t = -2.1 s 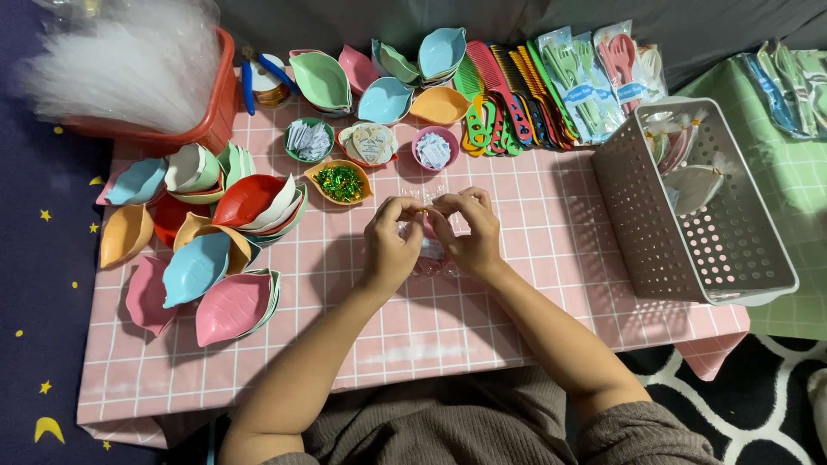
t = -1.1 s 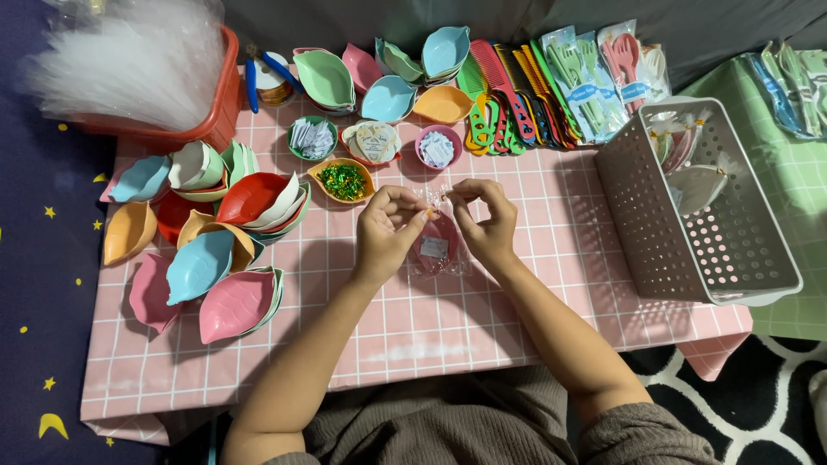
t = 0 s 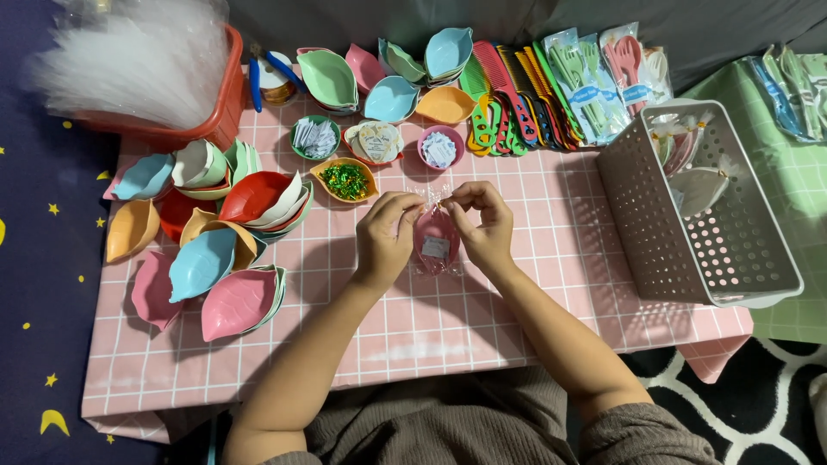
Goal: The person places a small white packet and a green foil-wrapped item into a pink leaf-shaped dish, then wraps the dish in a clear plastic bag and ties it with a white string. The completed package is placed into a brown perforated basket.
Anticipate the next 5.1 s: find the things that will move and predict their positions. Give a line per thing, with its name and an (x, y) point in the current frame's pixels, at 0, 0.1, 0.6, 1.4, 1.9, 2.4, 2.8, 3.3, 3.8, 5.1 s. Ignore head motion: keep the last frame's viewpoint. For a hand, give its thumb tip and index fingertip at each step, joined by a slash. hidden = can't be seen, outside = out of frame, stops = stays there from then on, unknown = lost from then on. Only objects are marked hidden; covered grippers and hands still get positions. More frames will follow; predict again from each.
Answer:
pink leaf dish in clear plastic bag: (435, 240) (437, 240) (437, 239) (435, 240) (435, 239) (438, 237) (436, 224) (429, 242) (423, 254) (430, 246)
left hand: (419, 202)/(425, 201) (433, 210)/(433, 202) (433, 210)/(436, 207) (426, 208)/(425, 206) (411, 213)/(397, 187) (410, 203)/(400, 184) (410, 201)/(391, 184) (430, 201)/(415, 188) (417, 201)/(414, 202) (437, 212)/(435, 210)
right hand: (447, 202)/(457, 194) (446, 201)/(457, 191) (438, 211)/(444, 202) (446, 199)/(446, 195) (484, 196)/(481, 190) (470, 182)/(469, 176) (450, 192)/(440, 191) (433, 209)/(435, 207) (422, 225)/(424, 220) (441, 203)/(432, 215)

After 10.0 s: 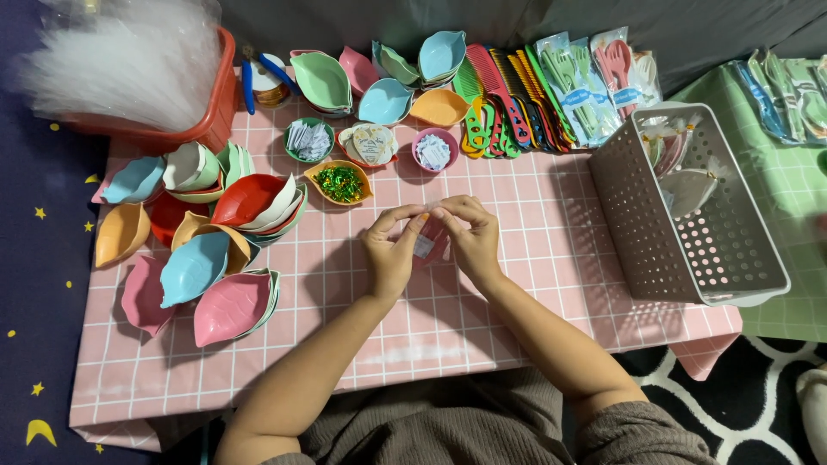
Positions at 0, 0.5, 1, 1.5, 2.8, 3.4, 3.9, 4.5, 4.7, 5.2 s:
pink leaf dish in clear plastic bag: (429, 240) (427, 238) (430, 238) (443, 249) (444, 257) (443, 257) (442, 254) (448, 255) stops
left hand: (426, 214)/(425, 211) (422, 214)/(425, 212) (431, 215)/(430, 206) (442, 225)/(440, 211) (431, 224)/(428, 212) (437, 228)/(436, 222) (432, 220)/(431, 215) stops
right hand: (432, 210)/(428, 209) (431, 215)/(426, 210) (431, 215)/(435, 210) (433, 216)/(446, 187) (471, 203)/(471, 202) (433, 214)/(434, 212) (429, 216)/(427, 210) (434, 216)/(440, 210) (437, 217)/(445, 204) (434, 223)/(436, 206)

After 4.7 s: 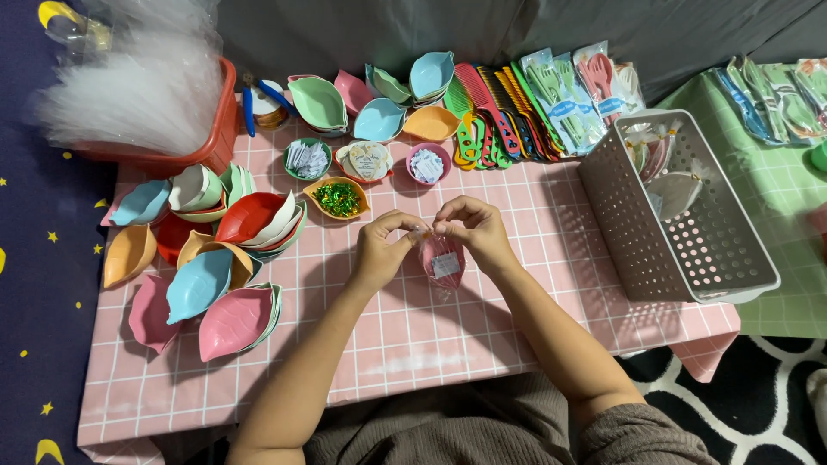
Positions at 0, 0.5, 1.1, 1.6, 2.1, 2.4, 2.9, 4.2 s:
left hand: (427, 231)/(429, 228) (425, 227)/(426, 223) (424, 228)/(426, 224) (428, 231)/(421, 222) (424, 222)/(422, 221) (422, 229)/(408, 217) (416, 232)/(415, 211) (423, 222)/(423, 226)
right hand: (431, 227)/(439, 215) (428, 233)/(430, 217) (426, 228)/(428, 221) (426, 228)/(425, 222) (423, 229)/(425, 220) (422, 229)/(423, 223) (432, 219)/(428, 218) (428, 231)/(433, 231)

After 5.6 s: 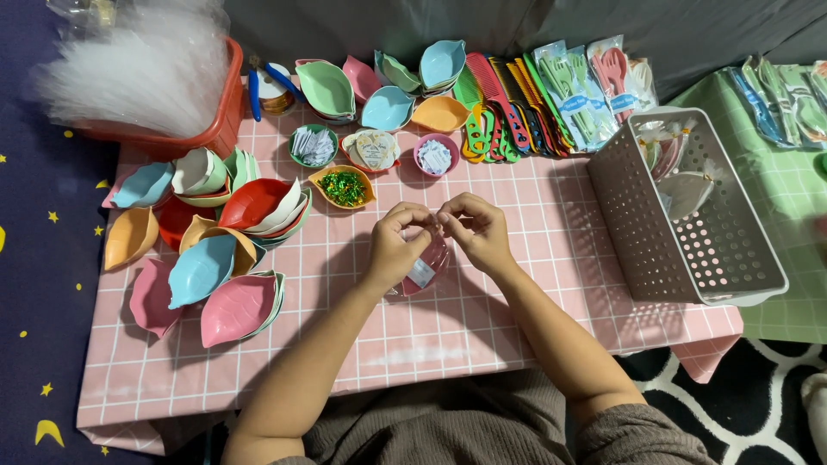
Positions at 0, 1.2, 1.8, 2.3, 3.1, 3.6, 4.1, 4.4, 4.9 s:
left hand: (436, 230)/(438, 224) (434, 215)/(430, 211) (423, 209)/(421, 219) (421, 208)/(421, 209) (426, 215)/(427, 214) (424, 213)/(424, 213) (433, 218)/(432, 216) stops
right hand: (439, 214)/(437, 214) (432, 221)/(433, 203) (418, 230)/(420, 232) (422, 225)/(423, 224) (438, 211)/(437, 214) (438, 218)/(442, 207) (428, 224)/(439, 185) (431, 225)/(433, 186) (439, 223)/(439, 194)

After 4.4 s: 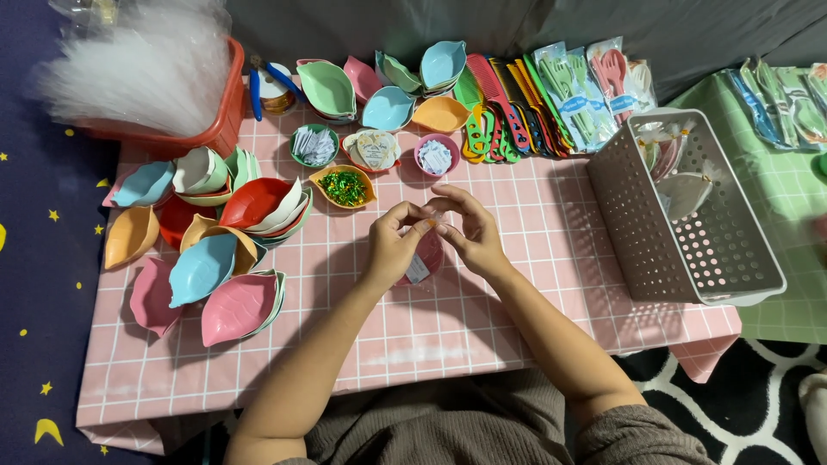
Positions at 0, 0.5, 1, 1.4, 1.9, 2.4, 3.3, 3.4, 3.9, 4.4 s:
left hand: (434, 219)/(434, 217) (437, 223)/(436, 218) (423, 211)/(423, 213) (430, 216)/(427, 214) (433, 215)/(432, 210) (426, 215)/(424, 210) (424, 216)/(421, 208) (425, 216)/(422, 208) (425, 217)/(424, 204) (433, 217)/(434, 201)
right hand: (432, 225)/(435, 185) (440, 222)/(440, 194) (439, 215)/(455, 190) (438, 216)/(450, 183) (440, 211)/(448, 191) stops

